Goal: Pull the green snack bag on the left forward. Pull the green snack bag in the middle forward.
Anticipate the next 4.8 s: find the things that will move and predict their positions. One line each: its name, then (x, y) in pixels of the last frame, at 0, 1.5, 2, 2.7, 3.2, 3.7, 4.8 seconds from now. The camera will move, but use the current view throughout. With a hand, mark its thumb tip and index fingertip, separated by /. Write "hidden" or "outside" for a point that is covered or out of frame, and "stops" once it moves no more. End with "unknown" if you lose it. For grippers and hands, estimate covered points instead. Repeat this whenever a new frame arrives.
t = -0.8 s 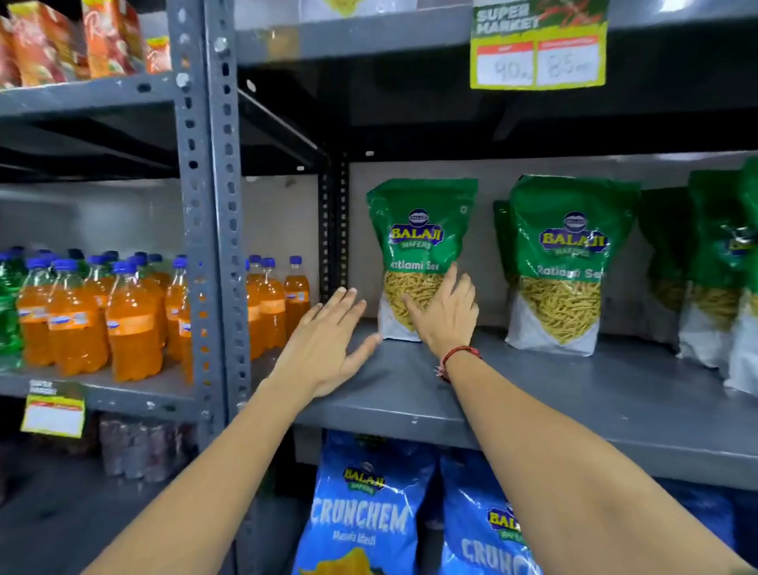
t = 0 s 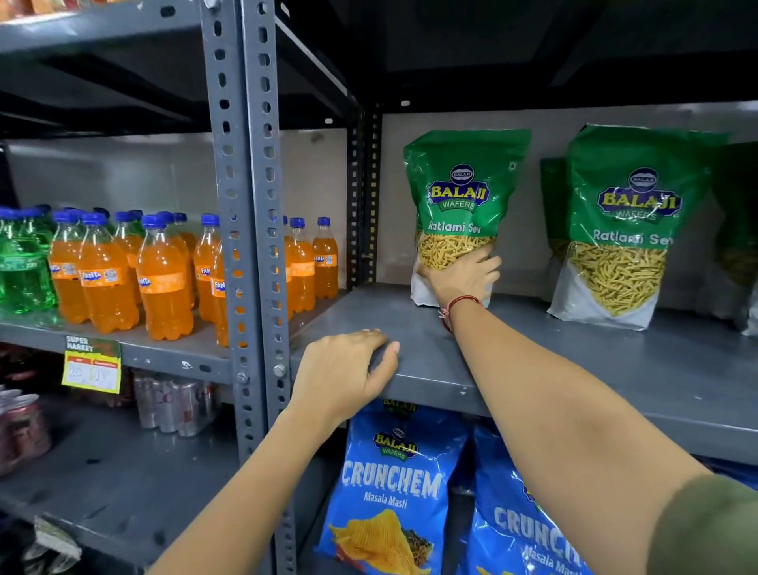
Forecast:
green Balaji Ratlami Sev bag: (628, 226) (628, 226) (628, 226) (628, 226) (633, 226) (634, 225) (728, 228)
left hand: (395, 342)/(386, 350) (397, 350)/(376, 324) (404, 358)/(381, 340) (553, 358)/(529, 334) (630, 383)/(569, 375) (626, 382)/(572, 377) (669, 434)/(569, 363)
right hand: (417, 260)/(494, 247) (399, 291)/(512, 256) (397, 297)/(516, 258) (590, 256)/(646, 249) (584, 277)/(679, 265) (585, 275)/(668, 265) (650, 314)/outside

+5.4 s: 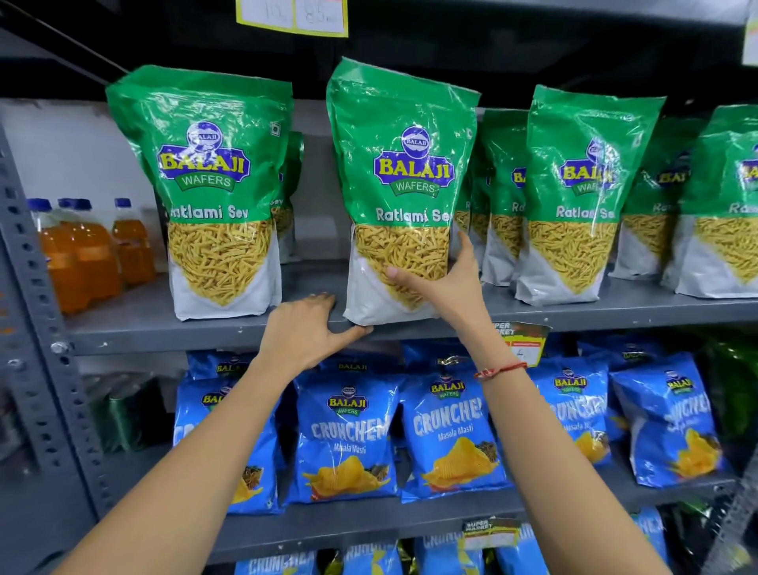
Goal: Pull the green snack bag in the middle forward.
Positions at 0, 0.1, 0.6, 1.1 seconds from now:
right hand: (384, 271)/(454, 230) (387, 283)/(436, 242) stops

